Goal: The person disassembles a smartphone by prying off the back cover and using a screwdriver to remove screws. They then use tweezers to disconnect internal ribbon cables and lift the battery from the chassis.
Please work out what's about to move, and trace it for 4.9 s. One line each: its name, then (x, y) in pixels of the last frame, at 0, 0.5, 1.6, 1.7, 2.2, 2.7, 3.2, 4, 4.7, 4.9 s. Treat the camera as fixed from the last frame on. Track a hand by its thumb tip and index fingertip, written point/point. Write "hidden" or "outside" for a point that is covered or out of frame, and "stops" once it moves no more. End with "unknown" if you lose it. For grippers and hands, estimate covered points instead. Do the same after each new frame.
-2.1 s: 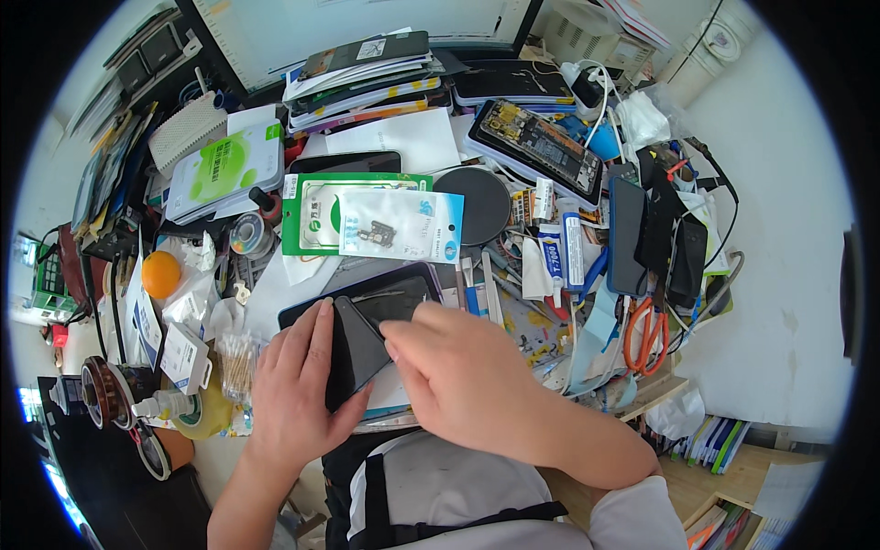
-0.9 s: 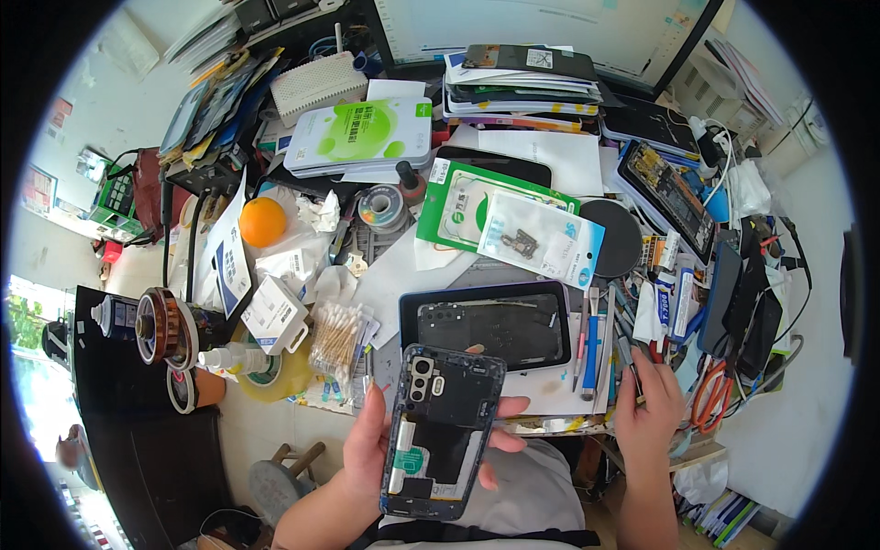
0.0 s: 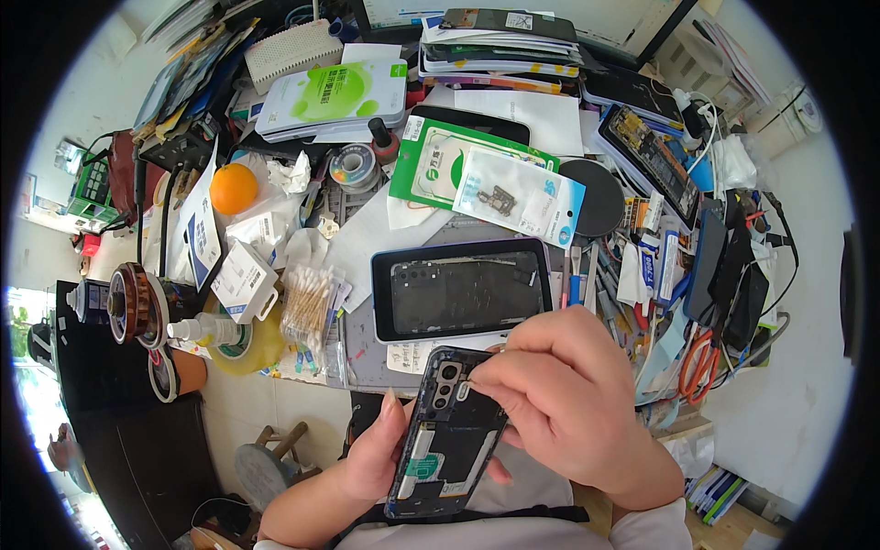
smartphone body with screen and battery: (445, 434) (437, 428) (449, 435) (448, 433) (408, 395) (430, 402) (469, 337) (477, 415) (489, 427) (486, 425)
dark plastic phone midframe: (448, 429) (440, 423) (452, 430) (450, 428) (409, 387) (433, 393) (487, 290) (504, 404) (510, 418) (511, 417)
left hand: (388, 385)/(502, 384) (332, 356)/(472, 341) (331, 363)/(493, 361) (338, 360)/(479, 352) (329, 324)/(461, 326) (340, 349)/(464, 346) (510, 403)/(413, 256) (482, 450)/(465, 334) (480, 449)/(488, 345) (477, 445)/(488, 351)
right hand: (490, 386)/(490, 371) (638, 339)/(645, 315) (542, 380)/(544, 349) (546, 378)/(543, 355) (488, 459)/(499, 403) (493, 429)/(481, 418) (497, 344)/(502, 315) (567, 439)/(515, 332) (564, 454)/(512, 384) (571, 454)/(511, 375)

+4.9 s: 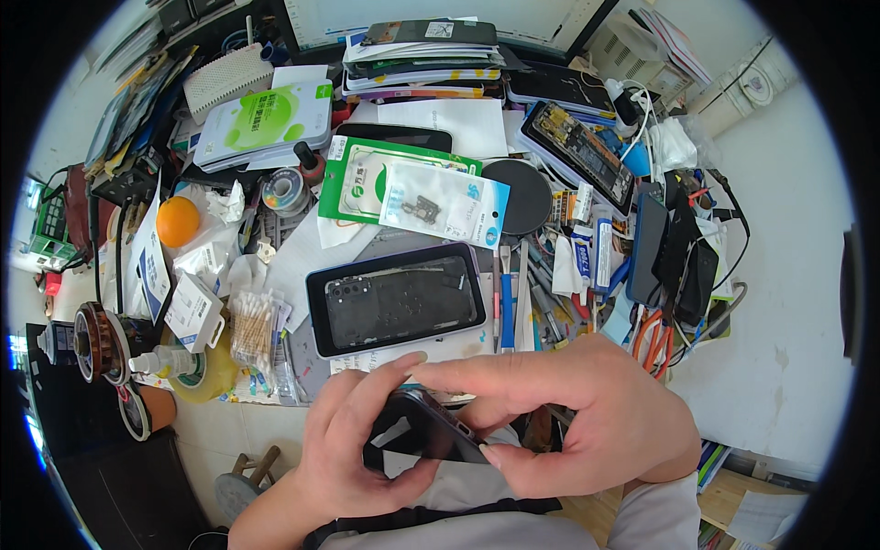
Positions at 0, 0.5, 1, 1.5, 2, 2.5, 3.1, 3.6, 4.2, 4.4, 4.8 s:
smartphone body with screen and battery: (419, 428) (423, 424) (422, 420) (423, 422) (423, 418) (440, 428) (382, 305) (321, 312) stops
dark plastic phone midframe: (443, 418) (448, 412) (446, 409) (448, 409) hidden hidden (382, 267) (320, 304) (323, 303) stops
left hand: (424, 448)/(411, 357) (412, 441)/(405, 364) (398, 432)/(398, 365) (404, 434)/(415, 365) (401, 430)/(409, 360) (405, 438)/(428, 373) (393, 375)/(322, 279) (344, 307)/(341, 276) (352, 312)/(335, 271) (365, 318)/(331, 274) (360, 320)/(326, 266)
right hand: (507, 449)/(430, 378) (502, 442)/(416, 377) (494, 440)/(412, 372) (488, 434)/(415, 386) (484, 431)/(406, 370) (483, 421)/(433, 401) (493, 312)/(470, 267) (433, 374)/(399, 341) (440, 382)/(408, 353) (439, 383)/(408, 354) (433, 388)/(406, 354)

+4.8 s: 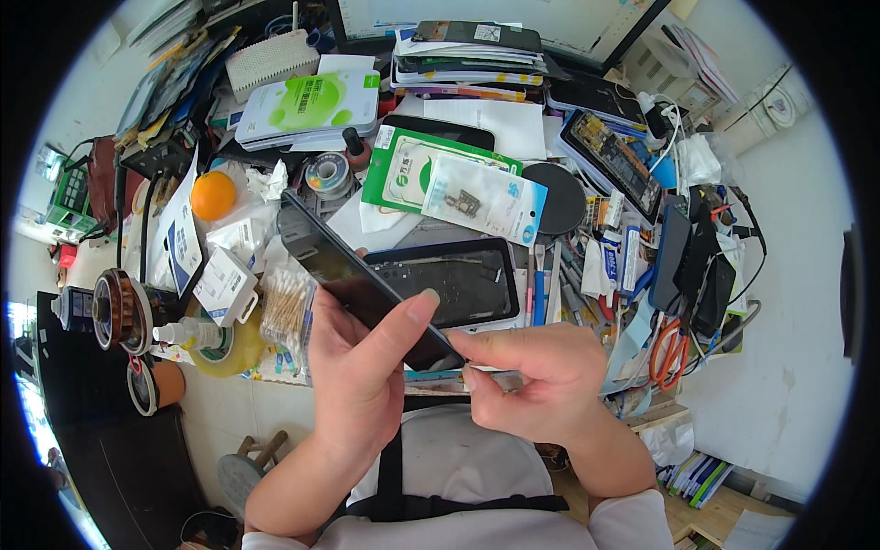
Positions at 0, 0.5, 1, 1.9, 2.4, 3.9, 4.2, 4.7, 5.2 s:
smartphone body with screen and battery: (367, 287) (366, 289) (381, 316) (430, 342) (433, 348) (452, 351) (343, 289) (353, 322) (365, 321)
dark plastic phone midframe: (375, 278) (386, 281) (400, 312) (446, 283) (452, 304) (475, 312) (352, 282) (392, 293) (452, 272)
left hand: (411, 300)/(373, 248) (439, 337)/(373, 266) (441, 376)/(389, 294) (473, 417)/(427, 298) (449, 410)/(405, 303) (442, 410)/(429, 283) (360, 328)/(377, 230) (372, 367)/(397, 235) (317, 327)/(395, 265)
right hand: (473, 371)/(453, 335) (463, 388)/(447, 360) (463, 412)/(441, 368) (498, 325)/(453, 279) (526, 347)/(462, 261) (495, 300)/(445, 242) (462, 361)/(464, 279) (449, 397)/(460, 363) (509, 362)/(497, 349)

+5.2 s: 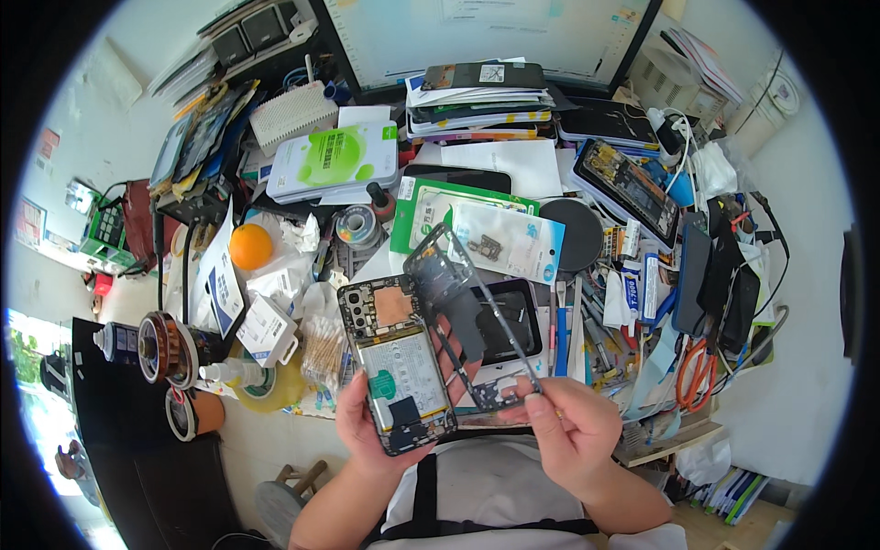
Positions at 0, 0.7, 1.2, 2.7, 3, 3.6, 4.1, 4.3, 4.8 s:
smartphone body with screen and battery: (396, 364) (365, 385) (369, 383) hidden (412, 386) (426, 384) (409, 389) (378, 382) (383, 378)
dark plastic phone midframe: (472, 319) (496, 314) (499, 312) (477, 319) stops
left hand: (352, 370)/(422, 311) (288, 372)/(399, 321) (293, 367)/(415, 322) unknown
right hand: (529, 398)/(518, 385) (578, 307)/(558, 317) (584, 316)/(575, 304) (461, 509)/(492, 394) (470, 493)/(496, 398) (477, 482)/(493, 392) (564, 395)/(573, 343) (616, 348)/(618, 340) (626, 326)/(631, 322)

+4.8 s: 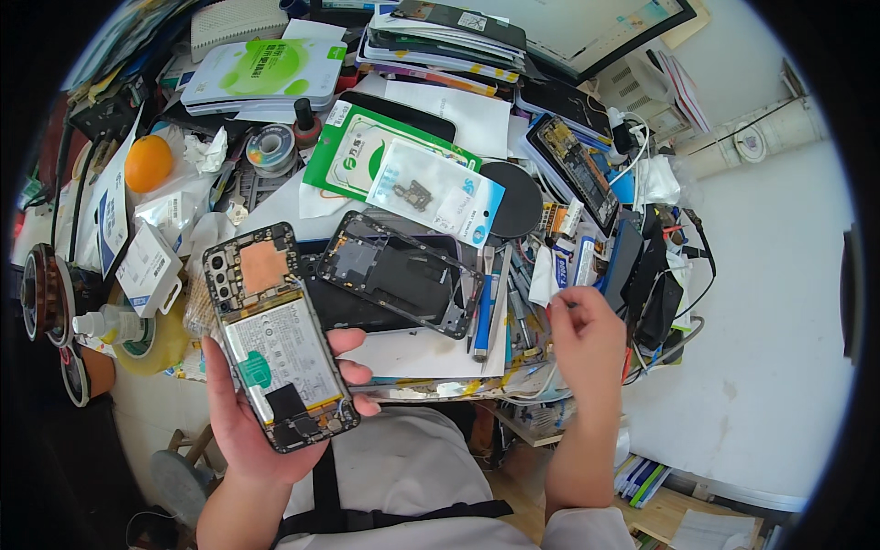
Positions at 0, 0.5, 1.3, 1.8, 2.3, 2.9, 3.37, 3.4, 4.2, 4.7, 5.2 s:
smartphone body with screen and battery: (280, 338) (268, 333) (262, 349) (269, 350) (273, 350) (283, 352) (273, 339) (270, 339) (263, 322) (263, 342) (263, 343)
silver precision screwdriver: (520, 311) (521, 310) (299, 502) (289, 486) (295, 488) (287, 484) (283, 468) (290, 468) hidden hidden (262, 460)
left hand: (209, 338)/(297, 291) (195, 340)/(283, 286) (184, 356)/(301, 293) (189, 361)/(310, 298) (193, 359)/(314, 299) (208, 362)/(320, 306) (212, 348)/(320, 315) (209, 346)/(322, 313) (202, 338)/(329, 314) (189, 340)/(310, 311) (187, 340)/(302, 302)
right hand: (552, 305)/(557, 302) (530, 334)/(541, 328) (453, 508)/(453, 500) (438, 488)/(422, 477) (436, 492)/(422, 482) (399, 457)/(353, 463) (351, 459)/(286, 384) (355, 460)/(287, 386) (370, 472)/(287, 387) (342, 463)/(259, 394) (364, 477)/(266, 401)

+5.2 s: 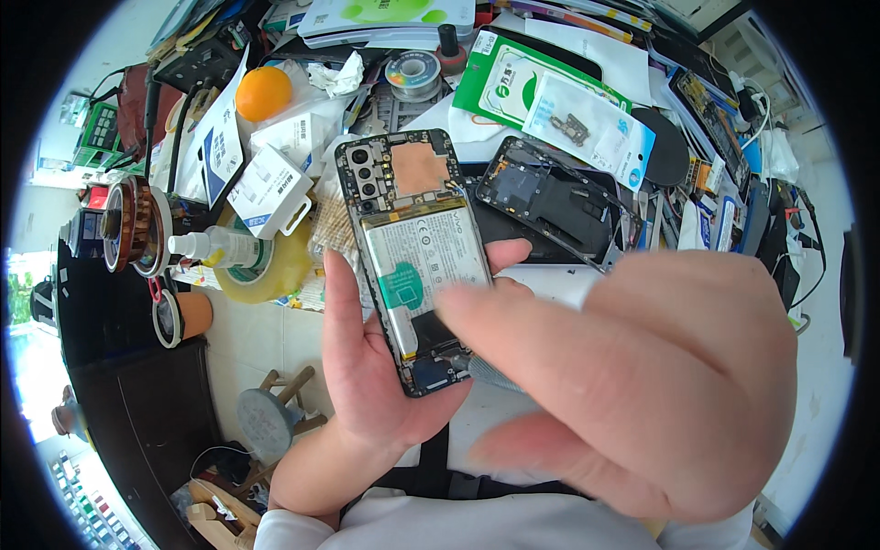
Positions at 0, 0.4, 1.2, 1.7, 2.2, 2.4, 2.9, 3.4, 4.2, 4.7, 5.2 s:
smartphone body with screen and battery: (415, 261) (417, 260) (408, 260) (405, 242) (374, 248) (352, 299) (473, 338) (497, 366) (506, 364) (515, 364) (434, 307)
silver precision screwdriver: (488, 374) (503, 363) (529, 343) (626, 293) (669, 266) (717, 301) (669, 275) stops
left hand: (315, 258)/(471, 216) (322, 258)/(461, 213) (312, 265)/(449, 221) (304, 249)/(437, 208) (264, 267)/(410, 213) (253, 320)/(384, 268) (446, 361)/(524, 331) (503, 440)/(540, 362) (514, 443)/(543, 371) (523, 448)/(558, 373) (327, 316)/(496, 273)
right hand: (534, 422)/(451, 309) (532, 423)/(465, 308) (600, 355)/(542, 269) (553, 234)/(525, 187) (699, 281)/(701, 233) (719, 316)/(726, 291) (665, 309)/(673, 285) (566, 377)/(556, 329) (568, 369)/(553, 337) (575, 371)/(558, 347) (568, 409)/(570, 363)

